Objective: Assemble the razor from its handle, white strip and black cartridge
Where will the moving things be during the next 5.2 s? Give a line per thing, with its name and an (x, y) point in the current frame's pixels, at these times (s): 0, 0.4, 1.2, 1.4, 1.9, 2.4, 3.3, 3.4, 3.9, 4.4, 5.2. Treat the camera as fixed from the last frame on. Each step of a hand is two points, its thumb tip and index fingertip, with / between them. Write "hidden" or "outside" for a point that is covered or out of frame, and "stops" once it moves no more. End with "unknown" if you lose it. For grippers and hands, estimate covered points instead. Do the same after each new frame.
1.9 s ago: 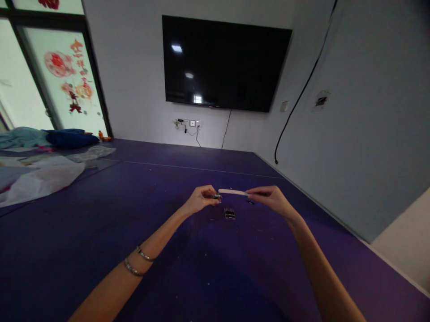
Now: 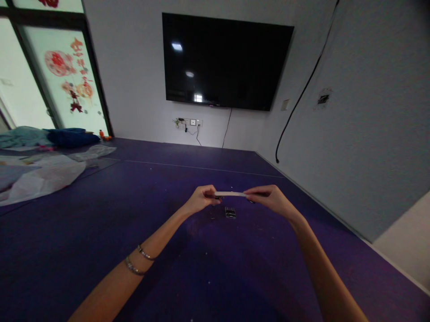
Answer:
long white toothbrush-like strip: (232, 193) (230, 194) (234, 192) (236, 191) (234, 194) (238, 191) (233, 194) (236, 191) (234, 191) (231, 196) (253, 164)
left hand: (221, 204)/(217, 199) (221, 205)/(216, 199) (221, 203)/(217, 198) (222, 203)/(217, 198) (222, 203)/(217, 197) (223, 203)/(217, 197) (223, 205)/(218, 199) (223, 205)/(217, 199) (223, 205)/(217, 199) (223, 206)/(218, 201) (224, 196)/(220, 193)
right hand: (248, 197)/(243, 194) (249, 197)/(243, 194) (250, 197)/(246, 193) (251, 196)/(246, 193) (251, 198)/(247, 195) (251, 197)/(247, 194) (250, 198)/(245, 194) (250, 197)/(246, 193) (250, 196)/(244, 193) (249, 197)/(243, 194) (260, 180)/(255, 174)

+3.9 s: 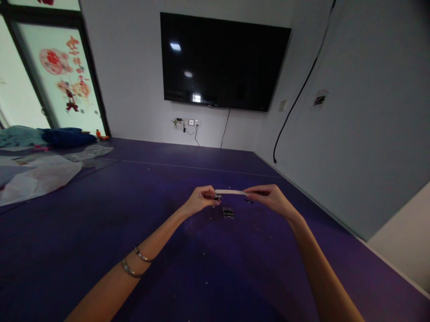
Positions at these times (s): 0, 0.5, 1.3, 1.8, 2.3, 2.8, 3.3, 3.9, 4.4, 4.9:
long white toothbrush-like strip: (232, 191) (229, 196) (251, 164) (237, 206) (227, 222) (229, 221) (230, 218) (226, 224) (227, 225) (229, 220)
left hand: (221, 205)/(215, 200) (221, 206)/(216, 201) (222, 197)/(218, 193) (210, 194)/(214, 197) (212, 200)/(214, 203) (213, 202)/(216, 205) (213, 202)/(215, 205) (214, 204)/(216, 207) (215, 205)/(217, 207) (217, 207)/(218, 209)
right hand: (247, 196)/(242, 193) (247, 197)/(241, 194) (258, 180)/(253, 174) (239, 218)/(235, 212) (229, 236)/(225, 231) (231, 237)/(228, 233) (231, 236)/(228, 232) stops

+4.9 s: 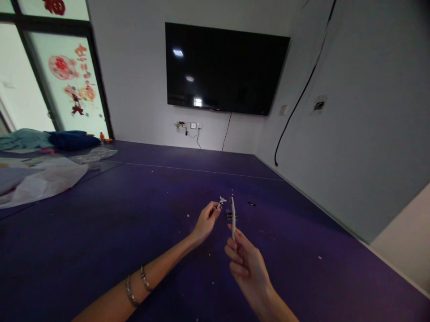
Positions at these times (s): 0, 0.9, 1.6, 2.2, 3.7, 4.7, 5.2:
razor handle with grey grip: (220, 204) (221, 207) (219, 204) (220, 207) (220, 211) (224, 222) (224, 226)
long white toothbrush-like strip: (234, 221) (232, 224) (231, 220) (247, 190) (239, 205) (238, 203) (235, 201)
left hand: (221, 208)/(222, 210) (224, 212)/(224, 213) (221, 209)/(222, 209) (222, 210)/(224, 210) (221, 209)/(228, 215) stops
right hand: (233, 236)/(230, 231) (231, 237)/(229, 233) (232, 234)/(228, 230) (254, 192)/(258, 206) (251, 200)/(258, 209) (251, 199)/(257, 208) (248, 197)/(256, 208)

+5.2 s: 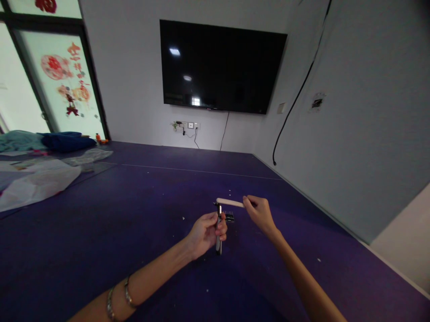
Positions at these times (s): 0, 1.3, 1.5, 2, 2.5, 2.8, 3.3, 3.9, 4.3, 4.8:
razor handle with grey grip: (219, 230) (211, 213) (210, 214) (210, 211) (210, 217) (210, 218) (212, 217) (211, 217) (211, 216) (213, 207)
long white toothbrush-like strip: (231, 202) (240, 184) (235, 197) (212, 235) (218, 223) (216, 227) (219, 223) (222, 225) (227, 217) (233, 195)
left hand: (221, 216)/(225, 218) (216, 210)/(220, 211) (215, 208)/(218, 211) (214, 209)/(215, 212) (217, 213)/(216, 219) (217, 212)/(217, 217) (217, 213)/(216, 219) (216, 212)/(216, 217) (215, 211)/(216, 214) (214, 209)/(219, 212)
right hand: (245, 198)/(253, 209) (249, 192)/(245, 204) (242, 211)/(238, 220) (216, 246)/(211, 254) (217, 240)/(214, 249) (216, 239)/(212, 248) (218, 241)/(214, 249) (221, 241)/(218, 249) (226, 231)/(223, 237) (244, 199)/(243, 206)

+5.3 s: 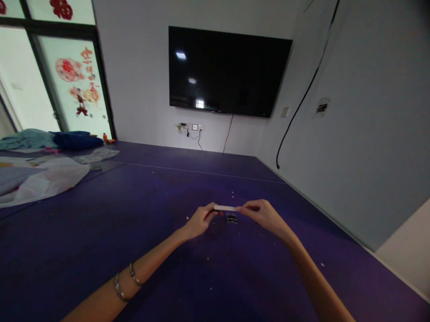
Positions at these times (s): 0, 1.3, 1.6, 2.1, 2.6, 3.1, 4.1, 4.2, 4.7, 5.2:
razor handle with grey grip: (214, 212) (214, 220) (216, 224) (216, 228) (217, 230) (217, 231) (217, 227) (216, 221) (211, 208) (209, 208)
long white toothbrush-like strip: (227, 208) (233, 200) (227, 202) (227, 204) (227, 206) (228, 208) (234, 202) (235, 201) (240, 199) (225, 231)
left hand: (218, 211)/(223, 215) (218, 209)/(218, 213) (219, 212)/(220, 217) (219, 218)/(222, 222) (220, 221)/(222, 224) (222, 222)/(222, 225) (221, 217)/(222, 221) (222, 214)/(222, 216) (216, 201)/(216, 203) (214, 200)/(215, 202)
right hand: (240, 208)/(243, 218) (244, 203)/(247, 211) (236, 203)/(239, 209) (235, 206)/(237, 213) (236, 207)/(239, 215) (236, 209)/(238, 216) (242, 206)/(242, 212) (242, 209)/(239, 210) (242, 204)/(241, 213) (226, 226)/(228, 230)

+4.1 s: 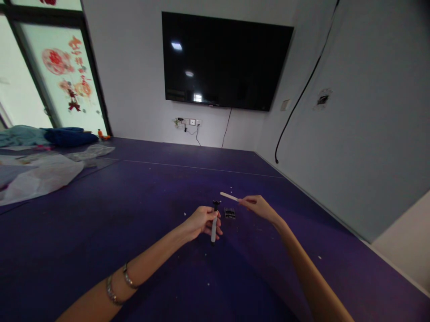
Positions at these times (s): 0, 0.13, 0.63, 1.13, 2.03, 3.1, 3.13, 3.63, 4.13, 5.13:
razor handle with grey grip: (214, 224) (213, 218) (208, 204) (206, 204) (209, 211) (209, 212) (208, 212) (211, 215) (219, 212) (217, 213)
long white toothbrush-like strip: (232, 198) (233, 197) (238, 195) (223, 227) stops
black razor cartridge: hidden hidden hidden hidden (230, 213) (229, 202) (229, 202) (227, 204) (220, 199) (219, 201)
left hand: (219, 213)/(219, 217) (219, 210)/(219, 212) (213, 198)/(214, 199) (211, 197)/(212, 198) (213, 203)/(214, 205) (214, 205)/(214, 207) (214, 205)/(214, 207) (217, 210)/(216, 210) (225, 222)/(216, 219) (225, 219)/(215, 217)
right hand: (240, 201)/(240, 207) (240, 204)/(237, 206) (240, 200)/(239, 209) (224, 221)/(227, 225) (234, 210)/(233, 211) (234, 204)/(229, 204) (234, 204)/(229, 204) (237, 206)/(227, 203) (227, 202)/(221, 200) (226, 204)/(219, 203)

